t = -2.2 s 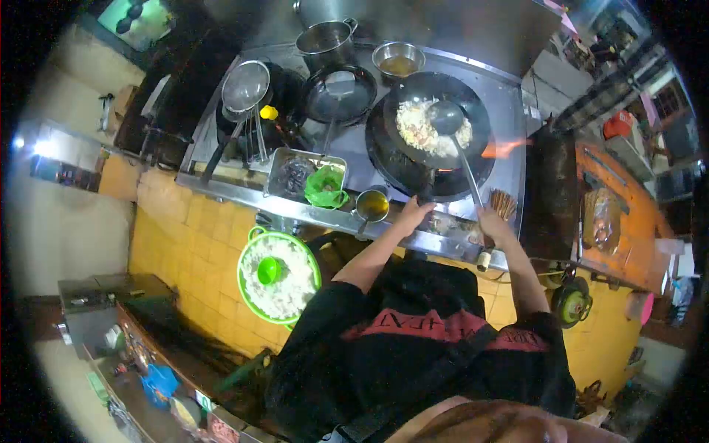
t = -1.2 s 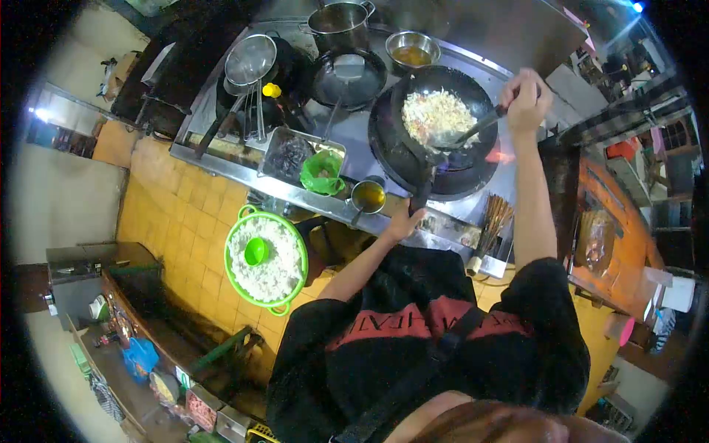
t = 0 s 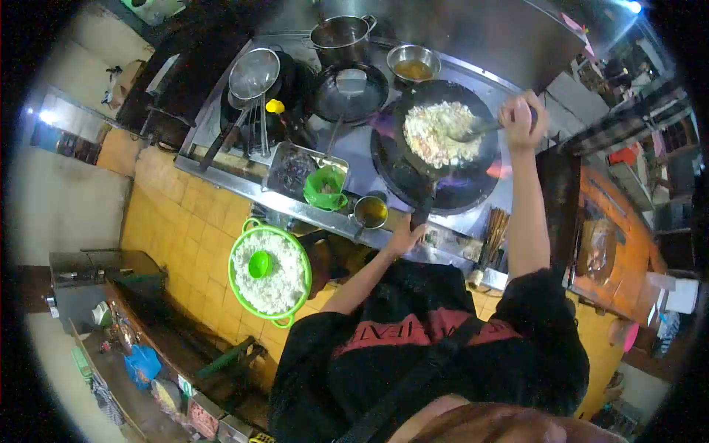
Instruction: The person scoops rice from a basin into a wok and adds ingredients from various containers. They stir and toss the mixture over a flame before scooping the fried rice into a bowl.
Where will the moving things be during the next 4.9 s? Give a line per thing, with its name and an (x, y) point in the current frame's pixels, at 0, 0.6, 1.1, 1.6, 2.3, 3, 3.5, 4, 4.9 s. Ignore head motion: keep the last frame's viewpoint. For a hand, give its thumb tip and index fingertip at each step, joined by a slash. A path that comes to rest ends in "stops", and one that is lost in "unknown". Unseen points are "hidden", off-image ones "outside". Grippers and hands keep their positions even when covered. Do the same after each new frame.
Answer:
long metal ladle: (485, 127) (478, 135) (466, 131) (471, 125) (471, 131) (471, 126) (460, 124) (460, 141) (470, 165)
right hand: (521, 94)/(517, 108) (509, 99)/(503, 108) (530, 85)/(523, 99) (545, 83)/(536, 97) (496, 98)/(489, 108) (523, 100)/(516, 109) (508, 79)/(500, 96) (499, 94)/(489, 108) (473, 218)/(476, 211)

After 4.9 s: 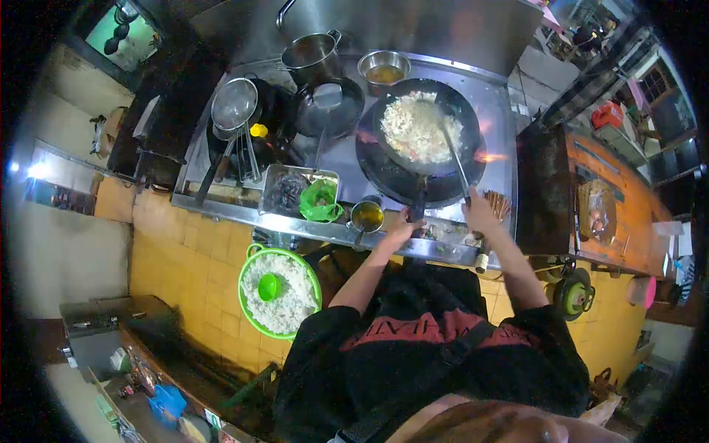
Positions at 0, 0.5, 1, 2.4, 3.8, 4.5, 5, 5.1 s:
black wok: (425, 130) (426, 131) (428, 152) (421, 132) (422, 132) (423, 131) (432, 154) (431, 152)
long metal ladle: (453, 153) (446, 163) (463, 192) (433, 151) (448, 161) (469, 178) (463, 177) (460, 187)
left hand: (426, 219)/(419, 210) (431, 206)/(432, 210) (442, 227)/(443, 234) (430, 207)/(428, 211) (430, 207)/(427, 209) (430, 207)/(428, 209) (466, 207)/(465, 218) (456, 206)/(453, 214)
right hand: (466, 203)/(468, 196) (476, 215)/(473, 197) (512, 242)/(507, 220) (463, 189)/(466, 185) (486, 202)/(486, 182) (507, 222)/(506, 202) (515, 224)/(508, 203) (508, 235)/(502, 212)

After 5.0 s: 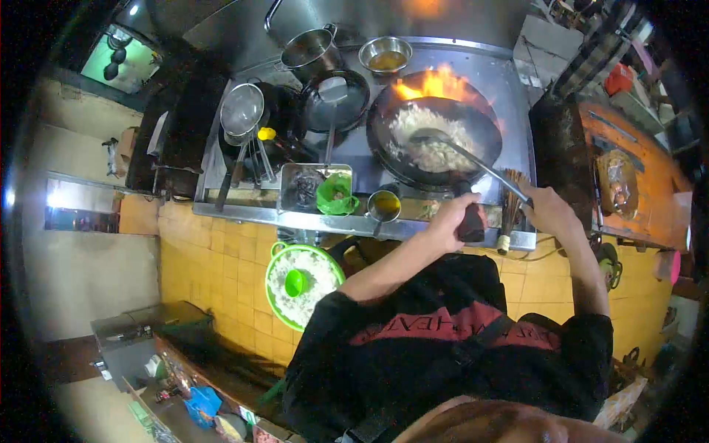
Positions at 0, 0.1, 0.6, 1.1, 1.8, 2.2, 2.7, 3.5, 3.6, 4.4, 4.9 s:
black wok: (436, 138) (436, 136) (437, 130) (436, 137) (430, 111) stops
long metal ladle: (472, 158) (469, 169) (479, 175) (483, 155) (454, 115) (449, 102) (454, 109) (444, 102) (450, 106) (463, 110) (450, 88)
left hand: (477, 190)/(477, 201) (468, 189)/(466, 198) (452, 200)/(453, 209) (460, 226)/(460, 237) (440, 200)/(428, 200) (439, 198)/(433, 202) (439, 199)/(431, 198) stops
right hand: (530, 204)/(522, 182) (524, 216)/(516, 192) (523, 227)/(521, 206) (533, 217)/(534, 193) (498, 109)/(488, 111) (459, 68)/(458, 79) (471, 44)/(472, 57) (462, 59)/(461, 70) (463, 58)/(463, 69) (465, 58)/(466, 66) (483, 38)/(481, 54)

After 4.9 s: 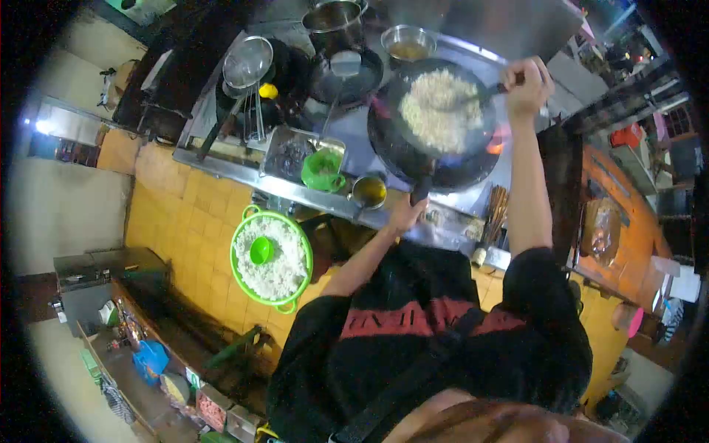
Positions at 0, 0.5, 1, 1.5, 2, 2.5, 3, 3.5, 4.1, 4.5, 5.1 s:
long metal ladle: (477, 95) (487, 108) (481, 99) (466, 86) (476, 97) (468, 80) (460, 77) (466, 88) (472, 92) (465, 111) (490, 147)
right hand: (526, 59)/(519, 73) (516, 72)/(512, 84) (525, 65)/(517, 75) (521, 43)/(513, 56) (511, 56)/(508, 65) (517, 34)/(508, 45) (506, 26)/(498, 40) (503, 34)/(494, 46) (518, 48)/(503, 58) (519, 86)/(499, 91) (493, 195)/(505, 180)

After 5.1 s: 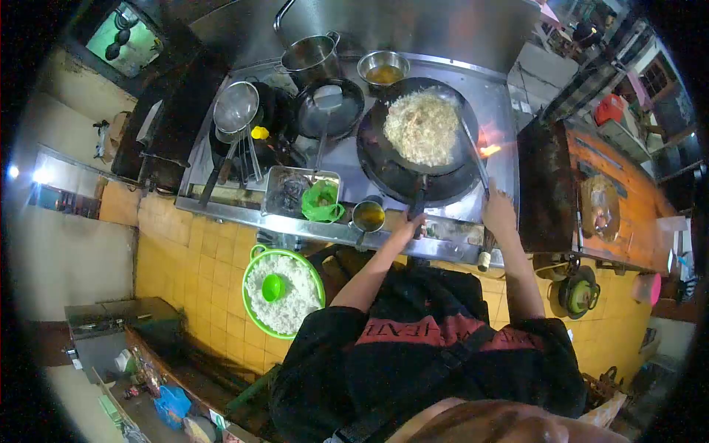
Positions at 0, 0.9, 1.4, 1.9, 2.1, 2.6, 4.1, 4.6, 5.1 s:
black wok: (424, 127) (424, 157) (433, 167) (439, 170) (438, 169) (439, 168) (424, 135) (408, 132) (405, 150)
long metal ladle: (473, 152) (461, 181) (458, 193) (466, 209) (460, 191) (457, 202) (453, 163) (444, 164) (436, 177)
left hand: (427, 213)/(420, 211) (446, 201)/(447, 207) (458, 239)/(457, 248) (441, 220)/(439, 230) (450, 244)/(447, 252) (447, 241)/(444, 248) (428, 207)/(423, 200) (427, 207)/(422, 203) (435, 202)/(432, 208)
right hand: (485, 197)/(493, 180) (505, 225)/(503, 204) (505, 251)/(503, 228) (502, 263)/(498, 236) (499, 255)/(496, 231) (497, 261)/(494, 238) (477, 218)/(479, 194) (473, 220)/(477, 203) (472, 231)/(469, 208)

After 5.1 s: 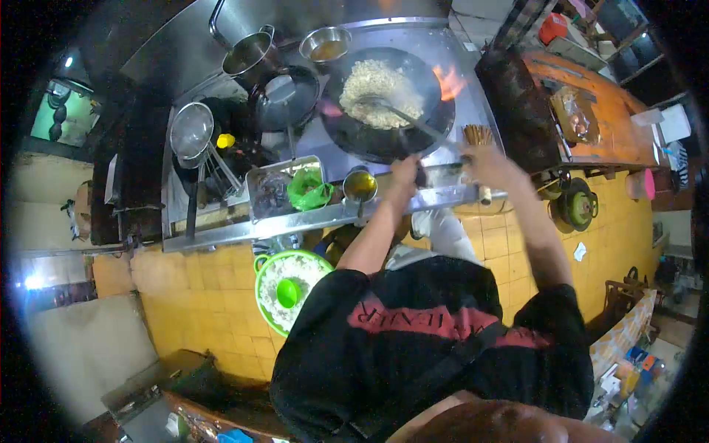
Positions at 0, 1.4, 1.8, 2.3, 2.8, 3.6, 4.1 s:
black wok: (384, 100) (422, 96) (411, 82) (397, 84) (392, 86) (451, 136) (451, 136)
long metal ladle: (417, 124) (472, 105) (436, 100) (433, 133) (434, 143) (587, 367) (572, 409)
left hand: (422, 150)/(421, 157) (441, 172)/(440, 178) (421, 155)/(417, 156) (420, 155)/(415, 157) (411, 157)/(409, 158) (426, 257)/(420, 266) (469, 305)/(463, 303)
right hand: (469, 164)/(458, 144) (527, 157)/(521, 131) (479, 143)/(472, 121) (459, 155)/(460, 167) (456, 172)/(456, 183) (547, 393)/(556, 382) (558, 411)/(559, 409)

